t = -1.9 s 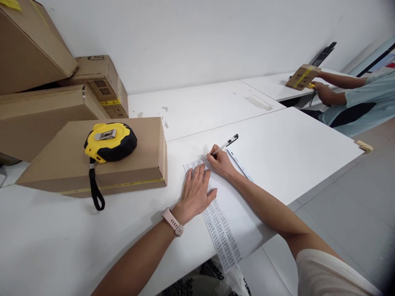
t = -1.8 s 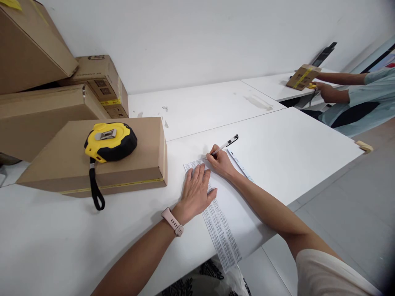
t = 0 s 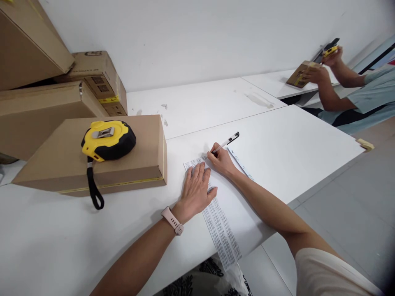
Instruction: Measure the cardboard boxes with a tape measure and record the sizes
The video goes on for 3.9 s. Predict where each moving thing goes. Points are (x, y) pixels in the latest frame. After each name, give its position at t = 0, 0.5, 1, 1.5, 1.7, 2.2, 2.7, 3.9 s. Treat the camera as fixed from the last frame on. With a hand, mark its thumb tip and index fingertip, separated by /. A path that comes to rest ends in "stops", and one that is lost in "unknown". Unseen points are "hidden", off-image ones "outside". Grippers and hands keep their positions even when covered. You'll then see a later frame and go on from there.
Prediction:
yellow and black tape measure: (109, 141) (109, 141) (109, 141) (109, 141) (109, 141) (108, 135) hidden outside
black and white pen: (224, 144) (224, 143) (224, 144) (220, 161) (214, 170) stops
left hand: (216, 186)/(209, 169) (216, 186)/(209, 170) (216, 186)/(209, 169) (213, 184)/(210, 170) (201, 173)/(206, 165) (140, 139)/(102, 122) unknown
right hand: (209, 154)/(213, 155) (209, 154)/(213, 155) (210, 154)/(214, 155) (213, 152)/(206, 151) (217, 155)/(204, 147) (216, 149)/(207, 143) (202, 150)/(195, 140) unknown

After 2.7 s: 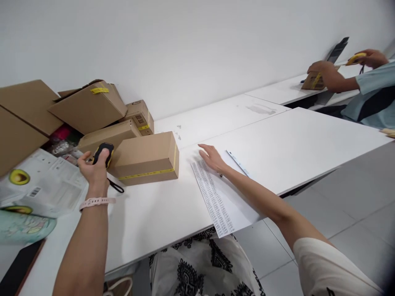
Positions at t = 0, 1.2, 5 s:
yellow and black tape measure: hidden (132, 190) (90, 256)
brown cardboard box with yellow tape: (145, 159) (145, 159) (150, 187)
right hand: (200, 149)/(197, 144) (148, 162)/(168, 182) (176, 161)/(173, 159)

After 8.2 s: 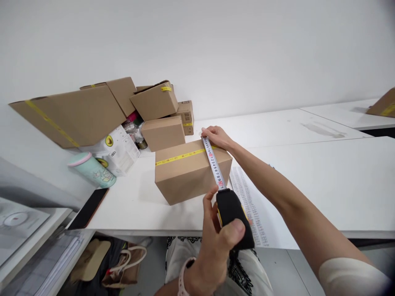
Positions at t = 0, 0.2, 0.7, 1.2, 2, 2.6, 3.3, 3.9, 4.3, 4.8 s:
yellow and black tape measure: (234, 219) (201, 220) (144, 198) (160, 158) (170, 159) stops
brown cardboard box with yellow tape: (193, 170) (193, 169) (190, 174) (182, 165) stops
black and white pen: (256, 181) (256, 181) (256, 181) (256, 181) (273, 148) (264, 151) (262, 155) stops
left hand: (240, 220)/(219, 190) (215, 236)/(183, 186) (142, 196)/(137, 182) (173, 164)/(154, 145) (257, 203)/(256, 188) (262, 194)/(253, 177) unknown
right hand: (200, 130)/(203, 140) (224, 130)/(214, 141) (223, 171)/(222, 162) (231, 153)/(234, 156) (261, 156)/(260, 152) (247, 157)/(249, 161) (248, 164)/(252, 166) stops

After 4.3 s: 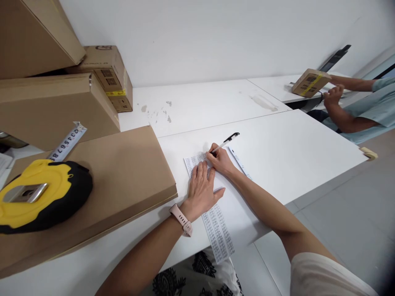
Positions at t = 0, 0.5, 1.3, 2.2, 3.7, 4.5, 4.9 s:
black and white pen: (223, 143) (225, 144) (225, 143) (226, 143) (225, 143) (225, 142) (233, 147)
right hand: (207, 154)/(210, 156) (208, 153)/(211, 155) (208, 153)/(212, 155) (209, 152)/(213, 155) (210, 153)/(213, 154) (211, 153)/(214, 154) (214, 148)/(214, 148)

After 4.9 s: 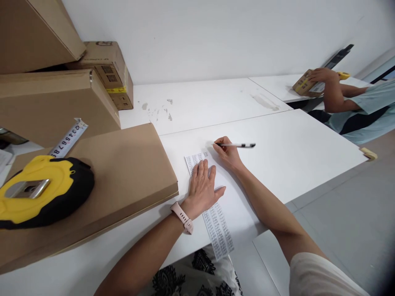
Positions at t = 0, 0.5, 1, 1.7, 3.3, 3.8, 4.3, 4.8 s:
yellow and black tape measure: (44, 191) (44, 191) (52, 177) (54, 175) outside outside outside outside
black and white pen: (234, 146) (219, 161) (219, 161) (219, 161) hidden hidden hidden hidden
left hand: (225, 186)/(213, 166) (225, 182)/(223, 171) (84, 175)/(26, 147) (89, 184)/(32, 162) outside outside unknown
right hand: (215, 146)/(215, 147) (222, 144)/(216, 134) (222, 140)/(217, 136) (221, 141)/(217, 140) (144, 162)/(161, 163) (149, 154)/(164, 159) (151, 155)/(154, 150) (151, 156)/(156, 155)

